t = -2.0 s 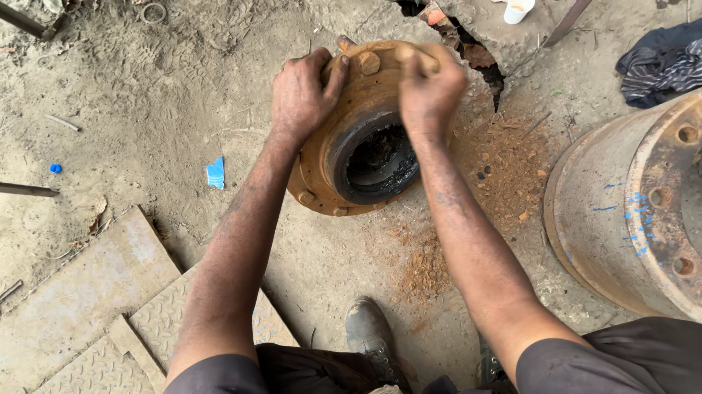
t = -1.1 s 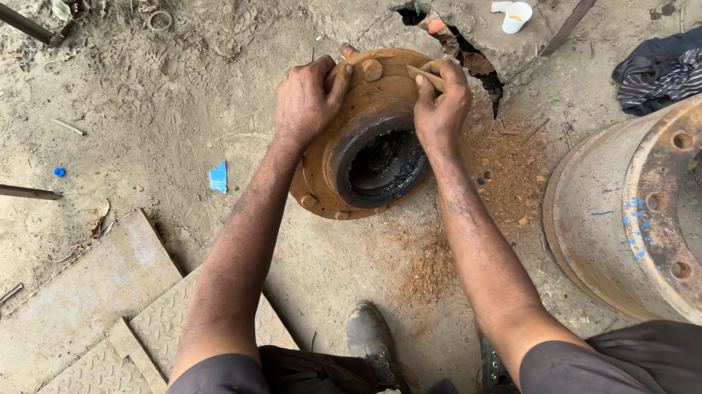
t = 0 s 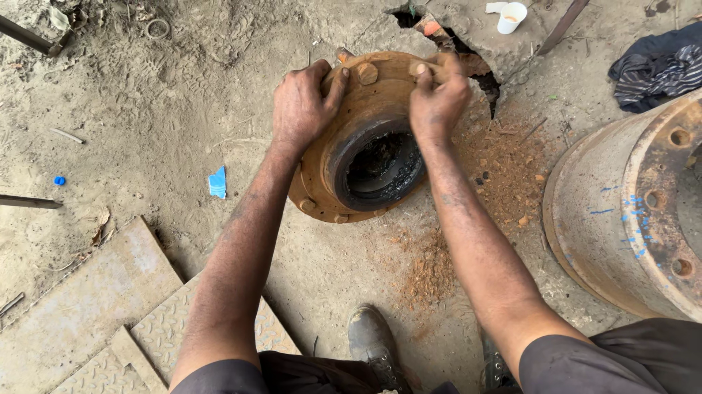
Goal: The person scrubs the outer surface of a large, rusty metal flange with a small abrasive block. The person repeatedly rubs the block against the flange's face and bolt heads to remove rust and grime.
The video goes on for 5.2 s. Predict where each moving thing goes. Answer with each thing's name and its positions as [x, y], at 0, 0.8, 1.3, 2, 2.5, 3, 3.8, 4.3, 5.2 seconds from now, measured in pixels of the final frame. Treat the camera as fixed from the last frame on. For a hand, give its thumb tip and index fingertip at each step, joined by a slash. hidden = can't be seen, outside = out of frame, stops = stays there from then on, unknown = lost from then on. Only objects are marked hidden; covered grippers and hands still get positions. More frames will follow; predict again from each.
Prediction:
small brown abrasive block: [428, 70] [412, 73] [416, 72] [391, 68] [391, 78] [402, 72] [443, 63] [428, 65] [441, 68]
right hand: [423, 62]/[425, 57] [413, 70]/[417, 64] [417, 71]/[426, 60] [397, 65]/[395, 63] [396, 79]/[400, 72] [410, 72]/[411, 69] [441, 57]/[444, 53] [428, 62]/[426, 59] [442, 68]/[439, 62]

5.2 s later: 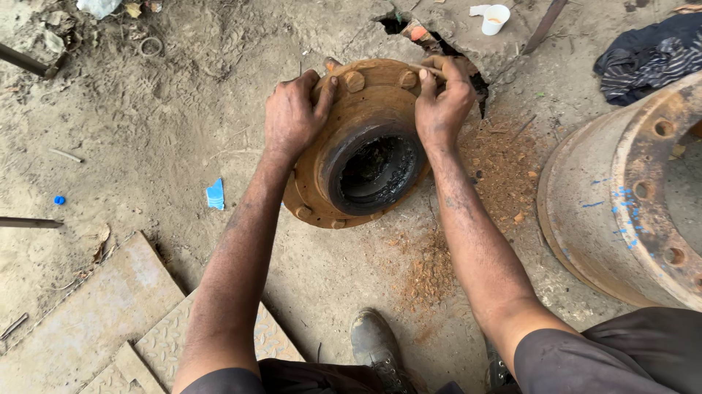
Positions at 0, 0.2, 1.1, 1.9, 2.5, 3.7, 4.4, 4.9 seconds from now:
small brown abrasive block: [429, 70] [423, 68] [402, 84] [417, 80] [430, 78] [416, 87] [418, 89] [413, 84]
right hand: [429, 70]/[426, 64] [421, 67]/[419, 62] [406, 80]/[402, 77] [417, 77]/[419, 82] [432, 80]/[430, 82] [418, 90]/[414, 90] stops

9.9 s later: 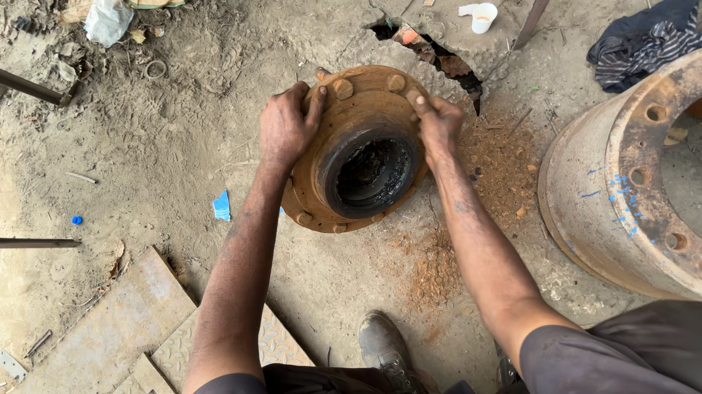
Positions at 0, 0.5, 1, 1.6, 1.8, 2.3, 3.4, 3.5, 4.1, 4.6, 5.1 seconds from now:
small brown abrasive block: [416, 98] [371, 92] [356, 90] [370, 90] [347, 93] [358, 91] [355, 88] [367, 94] [356, 90] [359, 91] [366, 90]
left hand: [322, 89]/[311, 103] [321, 90]/[312, 102] [314, 81]/[314, 105] [316, 82]/[314, 99] [317, 81]/[314, 101] [316, 82]/[315, 102] [333, 94]/[317, 102] stops
right hand: [417, 98]/[414, 100] [371, 90]/[367, 93] [364, 89]/[362, 92] [367, 88]/[365, 91] [354, 89]/[351, 94] [363, 90]/[362, 96] [361, 87]/[360, 94] [367, 90]/[366, 95] [359, 88]/[358, 89] [364, 89]/[364, 95] [366, 87]/[364, 91]

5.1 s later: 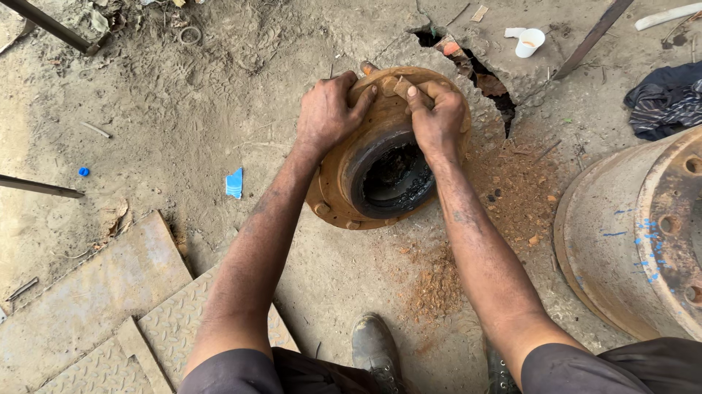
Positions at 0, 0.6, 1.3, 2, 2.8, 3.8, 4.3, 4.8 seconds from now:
small brown abrasive block: [408, 90] [400, 79] [403, 89] [403, 91] [406, 86] [424, 94] [420, 89] [418, 95]
left hand: [373, 91]/[355, 93] [371, 86]/[355, 92] stops
right hand: [409, 87]/[405, 91] [404, 80]/[404, 92] [405, 87]/[402, 96] [407, 90]/[405, 96] [411, 84]/[410, 89] [433, 93]/[436, 91] [418, 89]/[424, 83] [426, 95]/[422, 93]

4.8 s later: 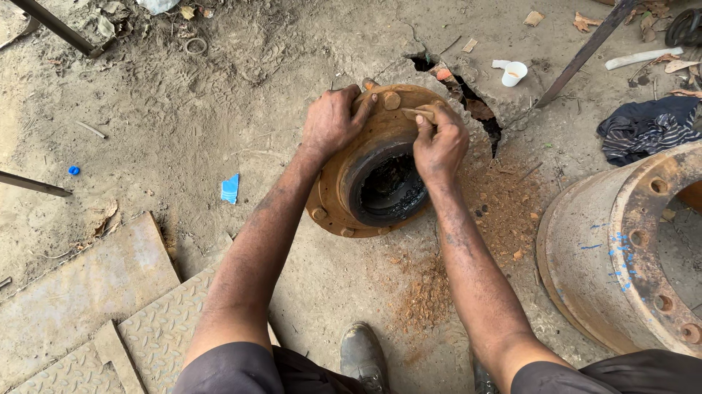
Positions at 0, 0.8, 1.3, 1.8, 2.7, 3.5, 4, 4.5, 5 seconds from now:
small brown abrasive block: [418, 114] [440, 113] [432, 113] [433, 106] [426, 94] [444, 99] [447, 99] [442, 97] [426, 96]
right hand: [425, 114]/[422, 112] [437, 108]/[435, 105] [431, 109]/[429, 106] [432, 97]/[429, 96] [420, 93]/[420, 94] [441, 95]/[442, 91] [439, 97]/[438, 98] [434, 95]/[433, 97] [421, 93]/[420, 95]

